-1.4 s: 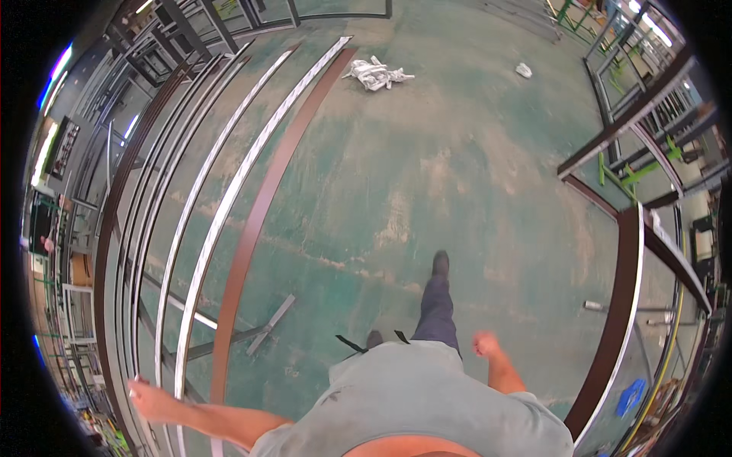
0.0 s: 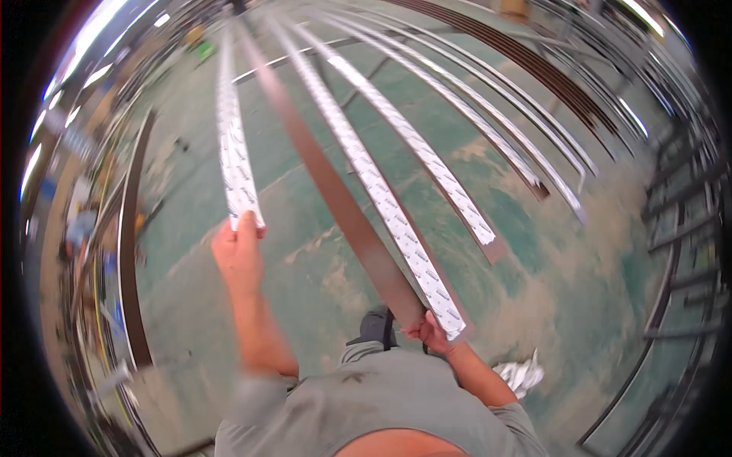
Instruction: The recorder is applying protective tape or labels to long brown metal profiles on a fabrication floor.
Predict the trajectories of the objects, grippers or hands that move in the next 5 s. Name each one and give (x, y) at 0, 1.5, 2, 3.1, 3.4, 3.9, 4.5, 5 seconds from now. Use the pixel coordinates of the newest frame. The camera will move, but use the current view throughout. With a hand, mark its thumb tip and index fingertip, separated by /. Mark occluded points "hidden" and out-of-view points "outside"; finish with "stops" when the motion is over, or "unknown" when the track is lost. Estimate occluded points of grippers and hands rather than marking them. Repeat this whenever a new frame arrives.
white printed protective tape strip: (233, 143) (271, 287) (287, 279) (299, 280) (307, 273) (308, 270) (291, 244) (264, 239)
long brown metal profile: (326, 183) (298, 233) (309, 238) (313, 263) (319, 261) (318, 266) (300, 247) (282, 248)
left hand: (247, 215)/(257, 224) (328, 356)/(341, 359) (337, 347)/(350, 352) (345, 350)/(347, 355) (346, 343)/(349, 347) (351, 345)/(353, 349) (354, 349)/(355, 353) (331, 349)/(330, 350)
right hand: (431, 315)/(417, 311) (331, 358)/(338, 362) (343, 342)/(351, 350) (354, 350)/(366, 353) (361, 343)/(367, 339) (361, 342)/(369, 345) (364, 347)/(371, 351) (345, 349)/(351, 348)

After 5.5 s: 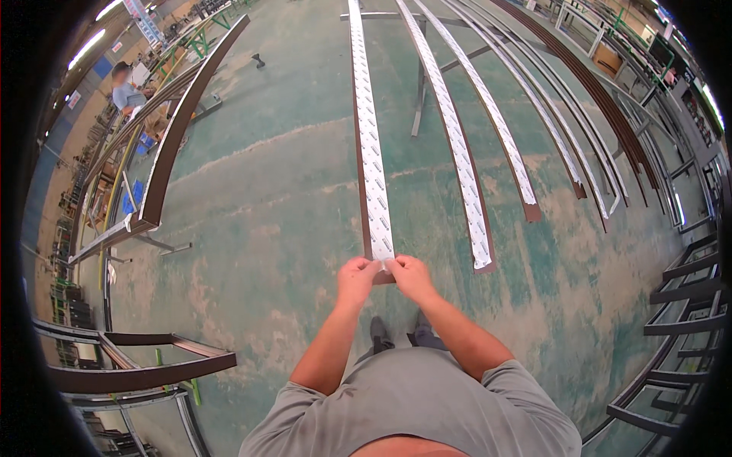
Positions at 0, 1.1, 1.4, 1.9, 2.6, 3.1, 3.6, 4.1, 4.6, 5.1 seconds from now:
white printed protective tape strip: (368, 143) (369, 145) (371, 160) (369, 184) (369, 170) (365, 140) (363, 136) (362, 141) (369, 138) (356, 137)
long brown metal profile: (361, 154) (372, 148) (374, 163) (371, 188) (370, 174) (364, 144) (361, 139) (360, 144) (367, 140) (352, 139)
left hand: (375, 265)/(375, 270) (374, 270)/(374, 276) (375, 270)/(371, 278) (369, 279)/(368, 285) (368, 280)/(365, 285) (369, 275)/(366, 280) (365, 276)/(363, 281) (365, 280)/(363, 284) (345, 307)/(346, 312) (319, 338)/(320, 342)
right hand: (390, 262)/(390, 270) (386, 270)/(386, 278) (387, 270)/(389, 277) (383, 275)/(387, 284) (385, 284)/(387, 278) (391, 260)/(385, 262) (371, 265)/(371, 262) (370, 269)/(369, 264) (378, 267)/(380, 266) (369, 261)/(370, 260)

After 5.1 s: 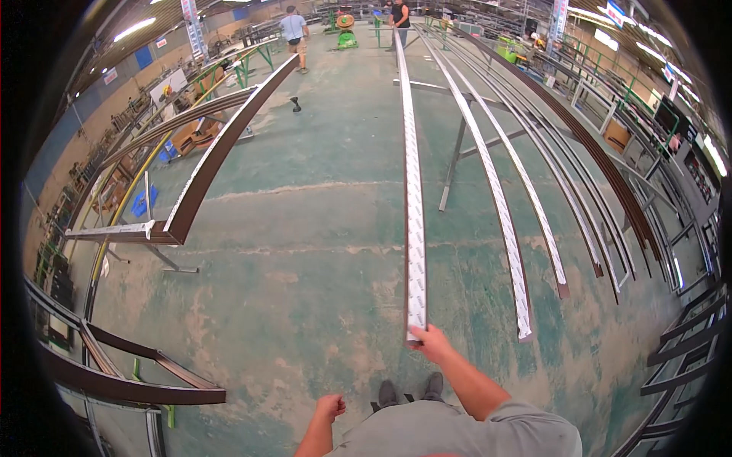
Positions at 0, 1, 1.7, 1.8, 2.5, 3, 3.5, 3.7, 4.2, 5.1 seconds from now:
white printed protective tape strip: (414, 206) (470, 196) (465, 161) (471, 153) (479, 175) (500, 180) stops
long brown metal profile: (414, 208) (468, 197) (463, 161) (469, 153) (477, 175) (500, 181) stops
left hand: (341, 393)/(341, 397) (343, 363)/(342, 369) (325, 291)/(324, 293) (321, 270)/(320, 272) (395, 249)/(390, 244) (559, 256)/(563, 234) (624, 257)/(626, 239) (632, 267)/(635, 250) (634, 313)/(630, 299) (652, 266)/(645, 264)
right hand: (418, 326)/(415, 325) (490, 321)/(486, 319) (497, 295)/(512, 291) (500, 274)/(517, 266) (492, 280)/(516, 280) (526, 440)/(527, 445) (604, 411)/(605, 413) (607, 415)/(606, 417) (654, 369)/(653, 368) (672, 250)/(667, 254)

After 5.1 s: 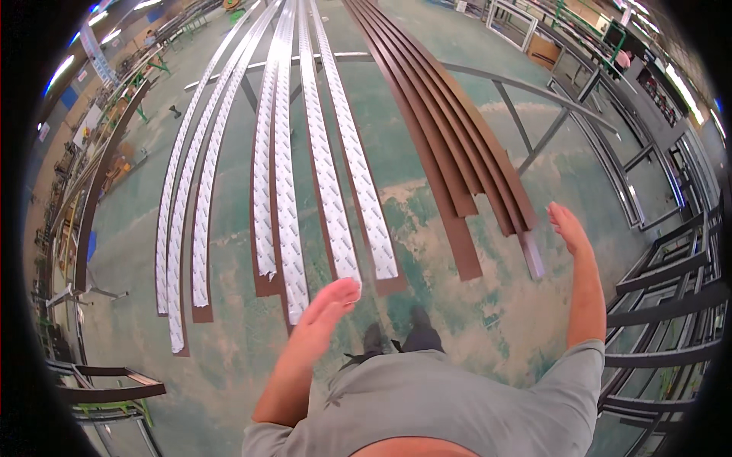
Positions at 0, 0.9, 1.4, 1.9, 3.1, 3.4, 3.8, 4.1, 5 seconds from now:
bundle of brown metal profiles: (435, 120) (446, 125) (404, 132) (308, 146) (152, 205) (137, 219) (116, 234) (117, 241) (180, 220)
left hand: (329, 297)/(343, 280) (423, 191)/(447, 188) (358, 190)/(392, 177) (246, 189)/(273, 168) (104, 227)/(119, 208) (102, 237)/(114, 223) (95, 257)/(101, 247) (102, 274)/(109, 263) (168, 281)/(183, 282)
right hand: (553, 204)/(550, 207) (510, 170)/(489, 171) (481, 170)/(450, 167) (405, 170)/(362, 163) (174, 211)/(158, 200) (144, 230)/(133, 220) (126, 258)/(118, 250) (140, 276)/(131, 269) (236, 254)/(266, 243)

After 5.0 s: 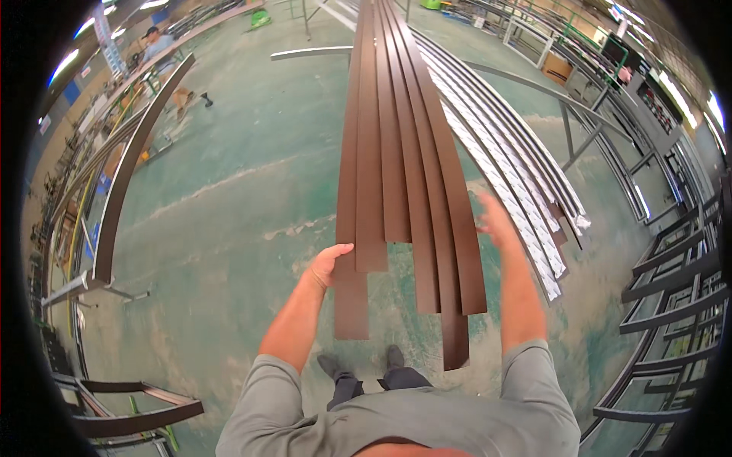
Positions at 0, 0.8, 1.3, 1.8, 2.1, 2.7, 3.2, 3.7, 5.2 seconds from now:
bundle of brown metal profiles: (398, 160) (402, 133) (410, 121) (405, 120) (407, 103) (419, 90) (401, 86) (383, 61) (317, 73)
left hand: (347, 242)/(364, 244) (388, 218)/(403, 227) (354, 246)/(363, 249) (339, 195)/(345, 212) (329, 170)/(341, 186) (299, 124)/(311, 134) (338, 96)/(349, 109) (359, 71)/(369, 80) (300, 101)/(310, 104)
right hand: (479, 199)/(483, 196) (458, 220)/(461, 217) (487, 204)/(497, 220) (467, 154)/(479, 173) (462, 139)/(475, 160) (474, 148)/(481, 169) (459, 147)/(455, 158) (431, 117)/(436, 134) (306, 119)/(320, 122)

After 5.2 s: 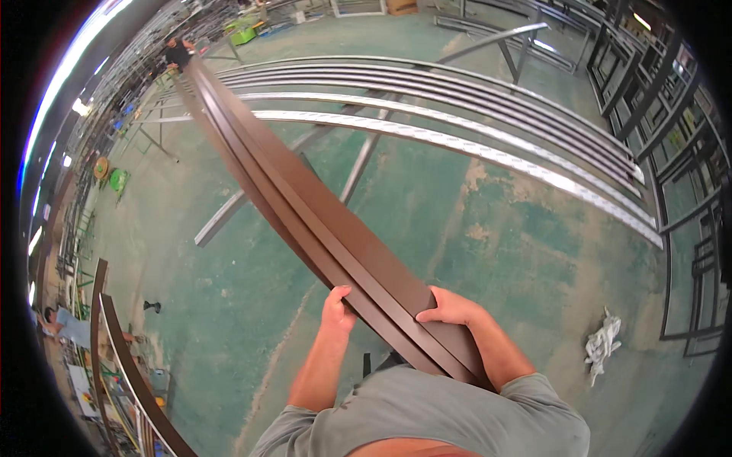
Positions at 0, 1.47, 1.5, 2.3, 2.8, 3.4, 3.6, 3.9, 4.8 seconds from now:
bundle of brown metal profiles: (320, 234) (279, 197) (281, 193) (303, 119) (303, 119) (303, 119) (303, 119) (303, 119) (183, 103)
left hand: (347, 290)/(351, 278) (290, 413)/(295, 416) (292, 418)/(297, 422) (238, 373)/(243, 373) (234, 358)/(239, 361) (198, 279)/(200, 283) (195, 268)/(197, 272) (172, 248)/(174, 251) (152, 178)/(158, 179)
right hand: (419, 319)/(417, 297) (379, 282)/(406, 256) (373, 276)/(400, 250) (207, 234)/(216, 221) (219, 225)/(230, 225) (226, 242)/(233, 240) (209, 216)/(217, 212) (185, 168)/(189, 164) (186, 101)/(189, 98)

